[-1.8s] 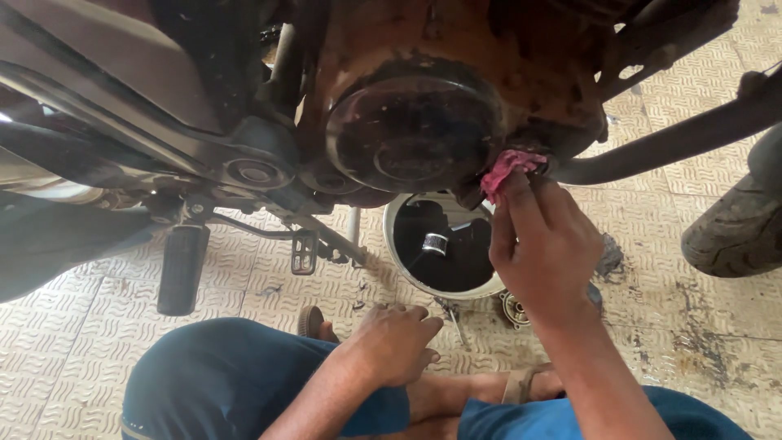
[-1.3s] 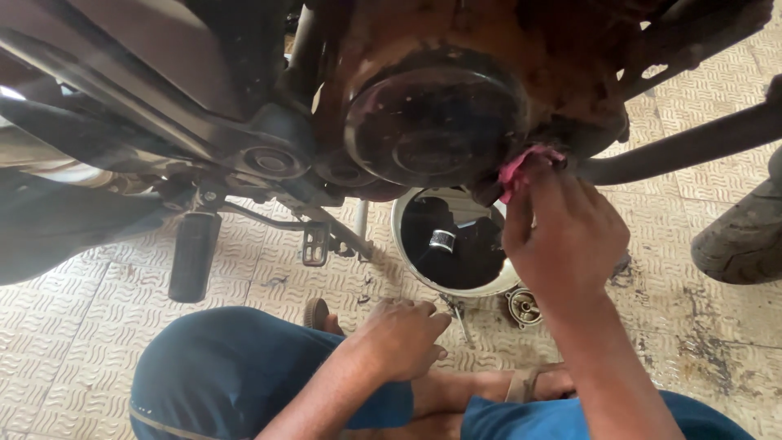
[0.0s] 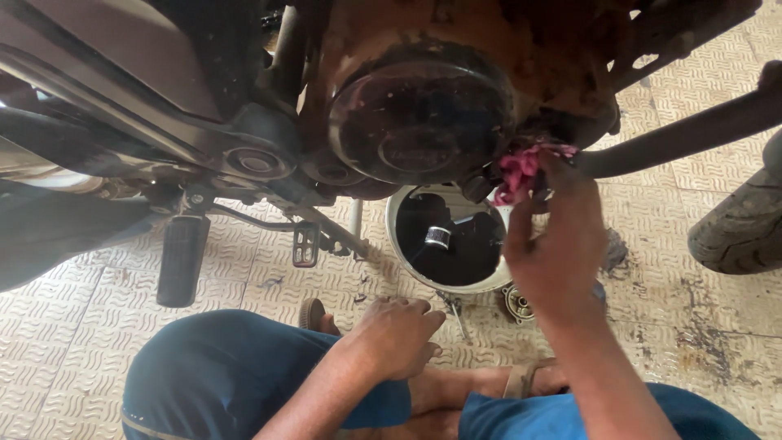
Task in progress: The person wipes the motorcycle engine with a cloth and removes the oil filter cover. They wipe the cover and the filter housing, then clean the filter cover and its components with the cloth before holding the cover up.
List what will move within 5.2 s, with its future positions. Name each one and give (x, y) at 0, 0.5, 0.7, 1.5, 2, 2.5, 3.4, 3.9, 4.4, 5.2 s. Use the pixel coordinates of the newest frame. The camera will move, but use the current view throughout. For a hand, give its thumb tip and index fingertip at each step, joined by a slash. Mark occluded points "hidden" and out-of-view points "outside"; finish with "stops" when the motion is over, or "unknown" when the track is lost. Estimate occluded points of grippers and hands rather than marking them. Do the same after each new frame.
pink cleaning cloth: (522, 171) (531, 162) (526, 155) (526, 163) (511, 161) (515, 162) (626, 184) (737, 173) (709, 177) (529, 269)
round metal oil filter cover: (520, 304) (520, 304) (520, 304) (520, 304) (520, 304) (520, 304) (520, 304) (527, 307) (535, 311) (441, 292)
left hand: (430, 351)/(433, 324) (433, 351)/(433, 323) (432, 351)/(431, 323) (438, 351)/(438, 323) (436, 350)/(435, 324) (433, 350)/(434, 326) (441, 347)/(440, 321) (550, 315)/(557, 289) (562, 339)/(543, 301) (388, 240)/(447, 229)
right hand: (527, 186)/(547, 156) (507, 207)/(523, 161) (505, 202)/(523, 168) (540, 172)/(549, 158) (507, 195)/(514, 161) (517, 208)/(526, 151) (616, 204)/(612, 175) (732, 201)/(745, 167) (711, 205)/(705, 171) (534, 281)/(521, 248)

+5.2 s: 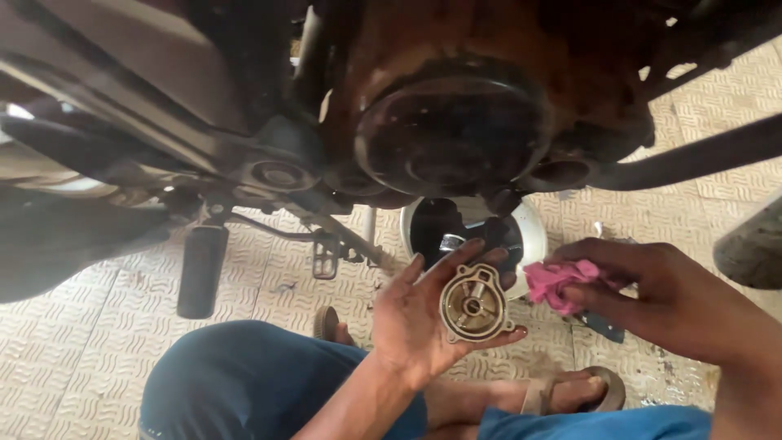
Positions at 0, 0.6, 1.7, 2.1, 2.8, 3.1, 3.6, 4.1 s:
pink cleaning cloth: (561, 284) (410, 273) (418, 289) (422, 311) (426, 327) (445, 343) (580, 265) (407, 304)
round metal oil filter cover: (473, 306) (416, 320) hidden hidden hidden hidden (437, 304) (424, 268)
left hand: (419, 252)/(480, 242) (400, 253)/(451, 247) (389, 245)/(444, 252) (394, 239)/(456, 261) (399, 252)/(450, 279) (423, 254)/(468, 292) (403, 237)/(474, 271) (379, 232)/(446, 259)
right hand: (567, 297)/(552, 262) (427, 312)/(408, 273) (414, 330)/(403, 296) (428, 331)/(416, 308) (436, 333)/(428, 320) (456, 348)/(449, 336) (610, 252)/(596, 231) (415, 323)/(417, 296)

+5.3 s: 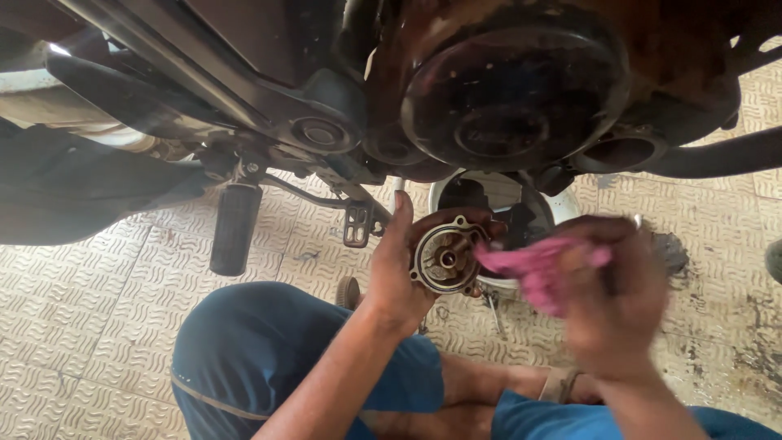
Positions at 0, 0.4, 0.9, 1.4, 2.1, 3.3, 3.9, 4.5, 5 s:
pink cleaning cloth: (544, 266) (451, 263) (458, 293) (461, 295) (450, 251) (447, 245) (458, 258) (516, 266) (494, 260)
round metal oil filter cover: (447, 258) (439, 251) (442, 253) (462, 251) (429, 275) hidden hidden (438, 252) (452, 266)
left hand: (394, 192)/(485, 214) (391, 200)/(458, 222) (389, 195)/(463, 215) (418, 215)/(475, 231) (387, 211)/(454, 223) (397, 209)/(452, 223) (429, 241)/(455, 218) (377, 199)/(457, 203) (402, 209)/(470, 216)
right hand: (564, 254)/(548, 247) (451, 303)/(441, 279) (474, 286)/(464, 262) (485, 291)/(474, 279) (453, 293)/(445, 273) (450, 280)/(448, 247) (456, 273)/(457, 265) (536, 266)/(519, 235) (524, 276)/(511, 246)

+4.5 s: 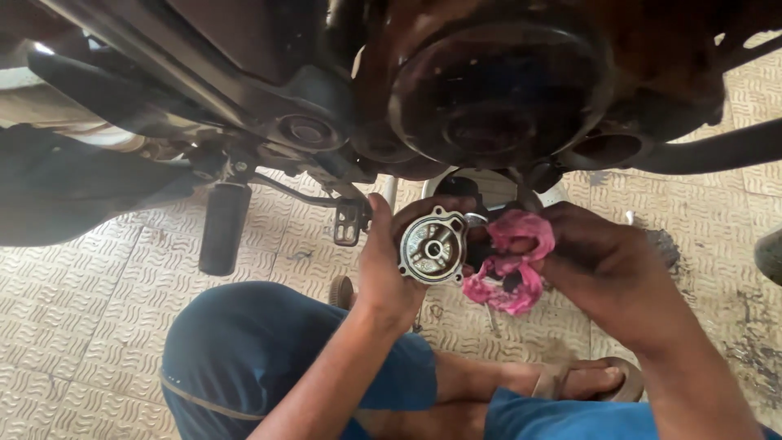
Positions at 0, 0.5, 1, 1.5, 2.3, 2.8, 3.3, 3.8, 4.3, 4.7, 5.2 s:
pink cleaning cloth: (510, 262) (488, 256) (605, 275) (598, 267) (466, 251) (482, 251) (451, 262) (476, 269) (434, 268) (437, 282) (447, 261)
round metal oil filter cover: (433, 248) (447, 262) (497, 305) (502, 323) (435, 261) (439, 263) (427, 251) (437, 246) (437, 255) (438, 263) (438, 271)
left hand: (371, 195)/(451, 200) (396, 206)/(465, 213) (463, 242)/(513, 274) (480, 256)/(531, 294) (428, 198)/(473, 213) (435, 199)/(473, 226) (430, 196)/(464, 219) (432, 191)/(472, 216) (418, 200)/(458, 223) (403, 207)/(455, 233) (403, 211)/(466, 233)
right hand: (529, 262)/(513, 231) (518, 272)/(504, 242) (632, 248)/(638, 240) (641, 237)/(643, 224) (503, 281)/(493, 248) (499, 249)/(500, 224) (494, 283)/(467, 247) (514, 284)/(496, 250) (456, 285)/(439, 253) (453, 300)/(432, 286) (452, 263)/(446, 245)

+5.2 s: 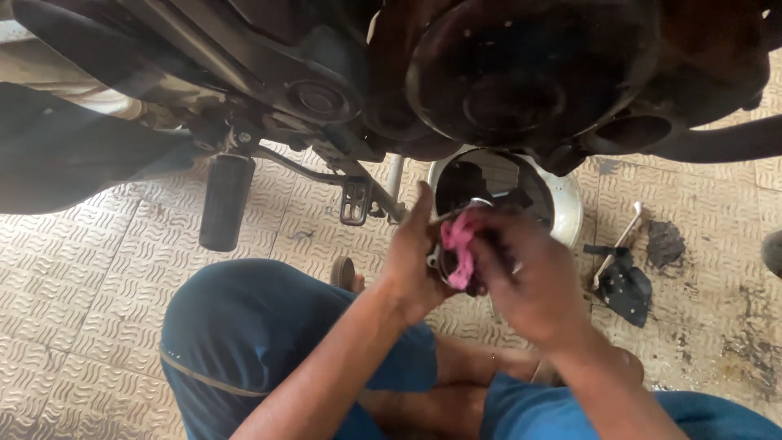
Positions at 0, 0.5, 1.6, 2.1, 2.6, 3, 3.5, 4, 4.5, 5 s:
pink cleaning cloth: (462, 246) (443, 257) (463, 251) (456, 268) (455, 295) (465, 281) (483, 249) (426, 227) (410, 215) (433, 210)
round metal oil filter cover: (450, 257) (435, 228) (441, 243) (444, 239) (433, 223) (444, 225) (456, 226) (443, 212) (394, 248) (406, 250)
left hand: (415, 193)/(480, 218) (393, 170)/(467, 205) (415, 173)/(470, 202) (411, 176)/(469, 199) (404, 171)/(448, 181) (418, 190)/(435, 196) (444, 195)/(472, 201) (399, 189)/(458, 191) (364, 216)/(410, 212) (384, 224)/(415, 213)
right hand: (467, 247)/(461, 229) (460, 291)/(444, 283) (469, 260)/(465, 249) (468, 275)/(464, 253) (472, 285)/(463, 274) (481, 270)/(474, 255) (491, 236)/(490, 214) (447, 275)/(417, 243) (414, 275)/(412, 226) (408, 269)/(419, 225)

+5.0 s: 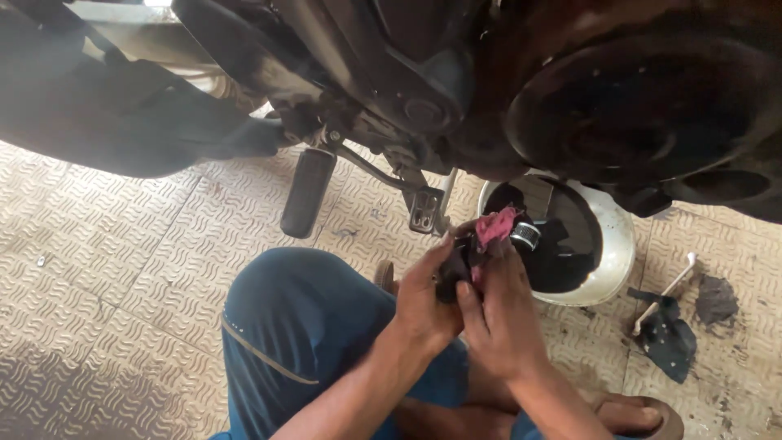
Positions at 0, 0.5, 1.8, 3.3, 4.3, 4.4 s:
pink cleaning cloth: (491, 232) (455, 250) (536, 298) (478, 283) (467, 293) (468, 297)
round metal oil filter cover: (456, 268) (431, 258) (488, 311) (462, 278) stops
left hand: (437, 239)/(468, 232) (400, 223)/(452, 207) (454, 257)/(507, 232) (434, 238)/(485, 241) (432, 235)/(489, 249) (437, 235)/(488, 252)
right hand: (459, 286)/(474, 245) (436, 325)/(448, 270) (567, 261)/(545, 246) (468, 304)/(465, 284) (476, 309)/(468, 289) (473, 314)/(469, 300)

